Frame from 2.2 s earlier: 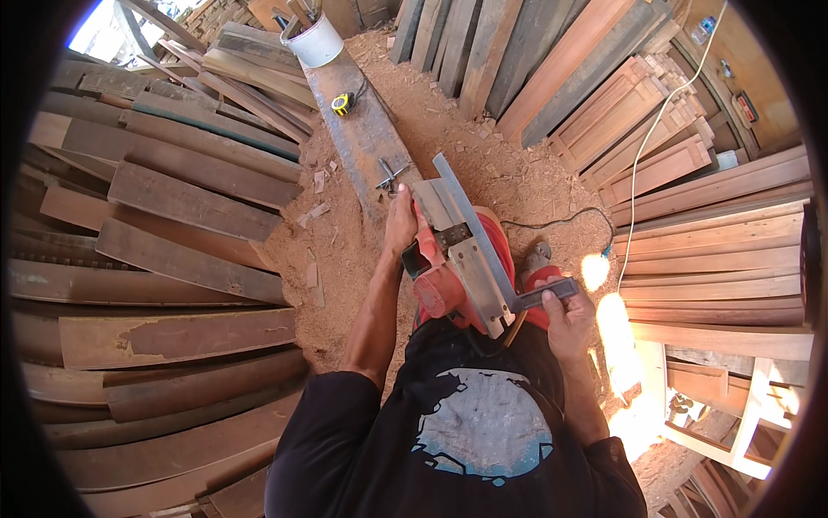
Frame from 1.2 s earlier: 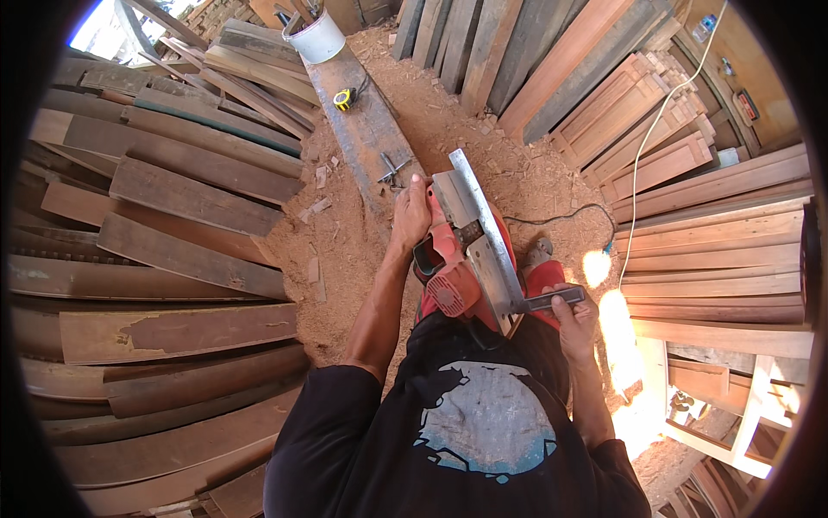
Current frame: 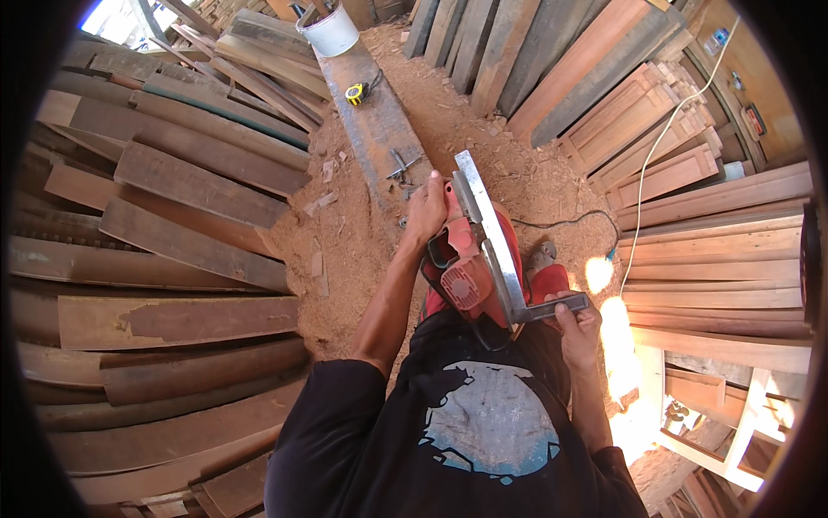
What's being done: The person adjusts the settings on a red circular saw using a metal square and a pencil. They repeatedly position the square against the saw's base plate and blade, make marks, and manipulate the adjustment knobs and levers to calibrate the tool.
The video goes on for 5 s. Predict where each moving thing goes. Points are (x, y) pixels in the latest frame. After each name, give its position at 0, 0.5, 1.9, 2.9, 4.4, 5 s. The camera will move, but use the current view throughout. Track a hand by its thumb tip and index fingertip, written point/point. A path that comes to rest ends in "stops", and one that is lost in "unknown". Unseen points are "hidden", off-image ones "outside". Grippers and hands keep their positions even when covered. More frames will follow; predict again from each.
red electric planer: (468, 259) (476, 256) (471, 255) (454, 256) (481, 248) (517, 227)
metal try square with black handle: (506, 264) (512, 263) (516, 261) (494, 262) (562, 276) (547, 304)
left hand: (432, 173)/(450, 186) (455, 170)/(458, 197) (442, 172)/(449, 194) (403, 185)/(423, 192) (452, 169)/(451, 185) (497, 177)/(489, 179)
right hand: (560, 305)/(560, 294) (565, 304)/(564, 294) (568, 297)/(567, 287) (551, 293)/(549, 283) (506, 304)/(520, 302) (515, 263)/(527, 242)

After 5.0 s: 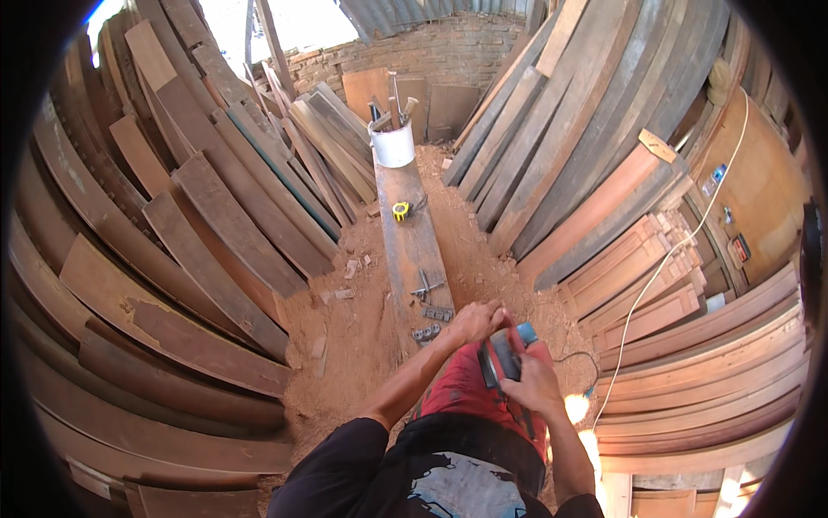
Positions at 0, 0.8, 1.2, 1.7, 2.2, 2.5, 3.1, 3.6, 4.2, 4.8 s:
red electric planer: (512, 354) (522, 414) (503, 348) (468, 368) (465, 369) (465, 372) (469, 375) (472, 376) stops
metal try square with black handle: (528, 417) (588, 442) (549, 346) (535, 375) (534, 367) (504, 378) (505, 382) stops
left hand: (504, 311)/(496, 312) (483, 397)/(486, 385) (477, 313)/(462, 313) (457, 316)/(467, 320) (453, 300)/(455, 319) (441, 301)/(444, 322) (453, 301)/(459, 316) (459, 303)/(459, 323) (459, 303)/(458, 324) (473, 305)/(467, 319)
right hand: (507, 381)/(519, 366) (556, 436)/(549, 424) (496, 385)/(502, 377) (527, 387)/(529, 369) (563, 396)/(567, 388) (546, 402)/(549, 396) (545, 409)/(545, 403) (545, 411)/(546, 405) (546, 413)/(547, 407) (548, 417)/(548, 411)

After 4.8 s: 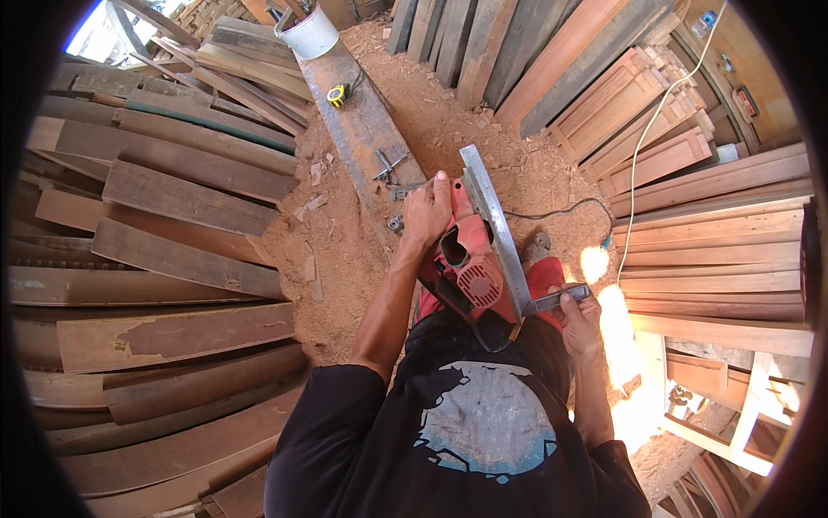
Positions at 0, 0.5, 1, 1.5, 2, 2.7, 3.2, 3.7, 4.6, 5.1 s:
red electric planer: (474, 258) (471, 255) (447, 253) (446, 259) (451, 257) (454, 259) (454, 258) (454, 257) (458, 259) (430, 327)
metal try square with black handle: (511, 259) (510, 259) (501, 254) (485, 260) (493, 261) (502, 259) (501, 258) (503, 258) (576, 255) (456, 279)
left hand: (443, 175)/(443, 192) (436, 175)/(441, 193) (386, 185)/(412, 186) (381, 185)/(410, 186) (396, 180)/(422, 194) (406, 180)/(430, 194) (404, 180)/(428, 197) (402, 182)/(426, 195) (406, 174)/(430, 190) (309, 262)/(348, 254)
right hand: (566, 295)/(565, 287) (568, 291)/(566, 284) (562, 284)/(560, 275) (549, 294)/(550, 285) (556, 298)/(557, 289) (560, 293)/(560, 285) (560, 291)/(560, 284) (559, 290)/(560, 283) (571, 261)/(568, 259) (474, 309)/(464, 280)

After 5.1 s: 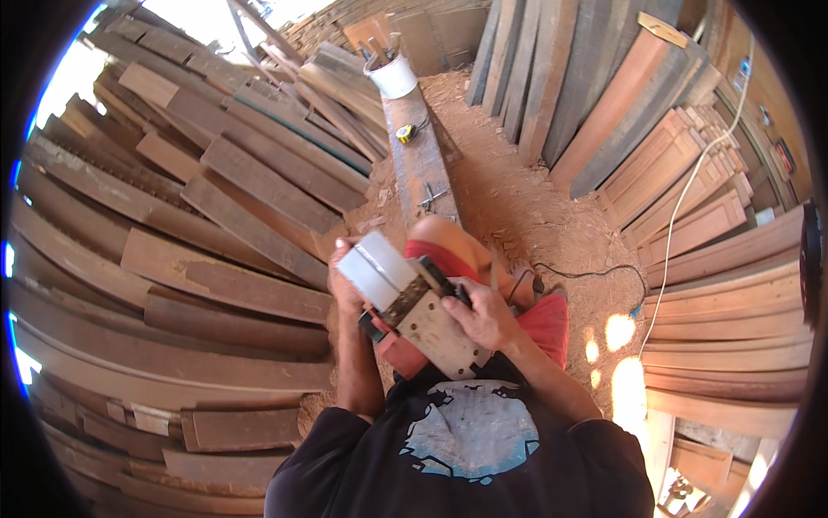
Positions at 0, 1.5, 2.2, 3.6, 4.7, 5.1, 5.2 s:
red electric planer: (411, 311) (386, 302) (363, 297) (363, 283) (362, 283) (380, 300) (394, 301)
metal try square with black handle: (439, 277) (424, 290) (403, 271) (383, 268) (384, 269) (434, 287) (450, 287)
left hand: (338, 240)/(367, 244) (367, 288)/(361, 269) (352, 282)/(363, 270) (343, 259)/(364, 258) (343, 259)/(364, 258) (355, 278)/(354, 267) (358, 279)/(353, 272)
right hand: (445, 302)/(448, 283) (414, 288)/(427, 282) (373, 315)/(379, 289) (360, 274)/(370, 260) (365, 277)/(373, 262) (434, 311)/(426, 293) (446, 298)/(440, 277)

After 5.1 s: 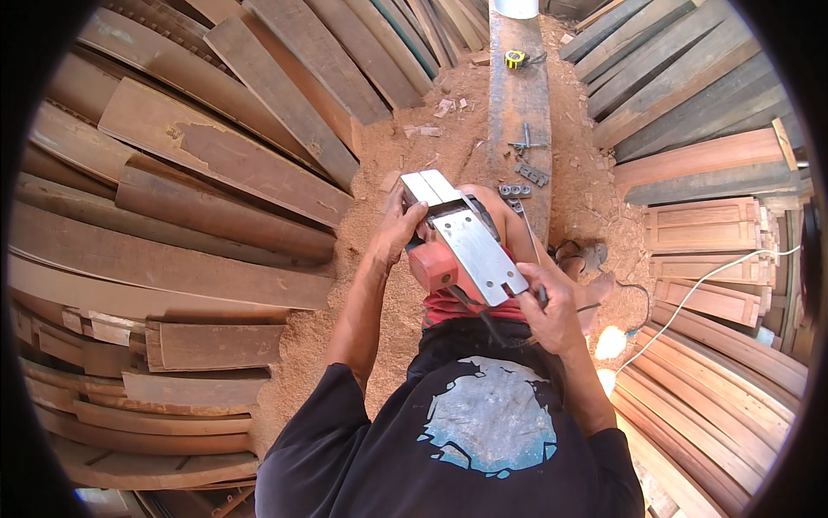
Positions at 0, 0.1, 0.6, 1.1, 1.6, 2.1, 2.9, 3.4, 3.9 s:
red electric planer: (455, 246) (460, 247) (474, 249) (477, 249) (481, 253) (483, 255) (488, 254) (494, 250) (500, 249)
metal try square with black handle: (537, 265) (561, 277) (540, 231) (518, 240) (519, 242) (522, 245) (527, 249) (534, 251) (540, 250)
left hand: (425, 203)/(421, 186) (428, 206)/(417, 190) (453, 213)/(421, 185) (462, 214)/(429, 181) (468, 216)/(433, 180) (473, 215)/(438, 178) (486, 217)/(447, 178) (478, 206)/(463, 177) (489, 207)/(469, 174)
right hand: (527, 293)/(524, 267) (552, 288)/(552, 259) (604, 252)/(598, 242) (593, 248)/(583, 242) (594, 248)/(583, 245) (602, 253)/(591, 248) (603, 264)/(592, 258) (605, 271)/(596, 264) (606, 275)/(598, 267)

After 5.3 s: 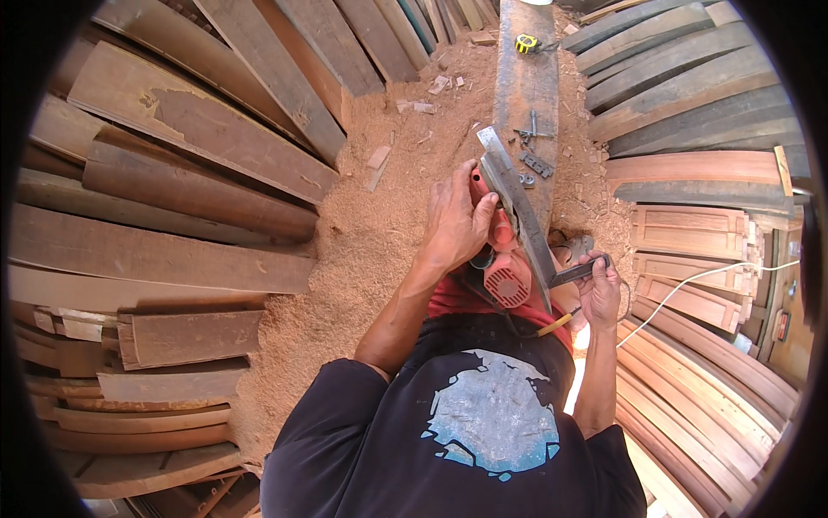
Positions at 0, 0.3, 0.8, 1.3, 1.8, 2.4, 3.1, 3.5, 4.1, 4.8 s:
red electric planer: (505, 243) (503, 243) (497, 244) (496, 243) (495, 244) (504, 244) (485, 239) (483, 239) (481, 237) (459, 216)
metal try square with black handle: (536, 236) (534, 234) (532, 234) (536, 230) (529, 236) (535, 235) (549, 208) (544, 226) stops
left hand: (491, 198)/(472, 162) (488, 196)/(470, 162) (478, 193)/(463, 162) (469, 190)/(456, 163) (471, 191)/(458, 162) (489, 198)/(470, 162) (450, 194)/(439, 168) (446, 194)/(438, 167) (446, 193)/(436, 167) (408, 176)/(423, 169)
right hand: (602, 261)/(593, 254) (603, 259)/(594, 251) (602, 257)/(593, 251) (610, 254)/(600, 246) (603, 257)/(593, 251) (601, 260)/(592, 254) (598, 214)/(592, 208) (554, 205)/(562, 204) (539, 243)/(531, 248) (494, 277)/(502, 274)

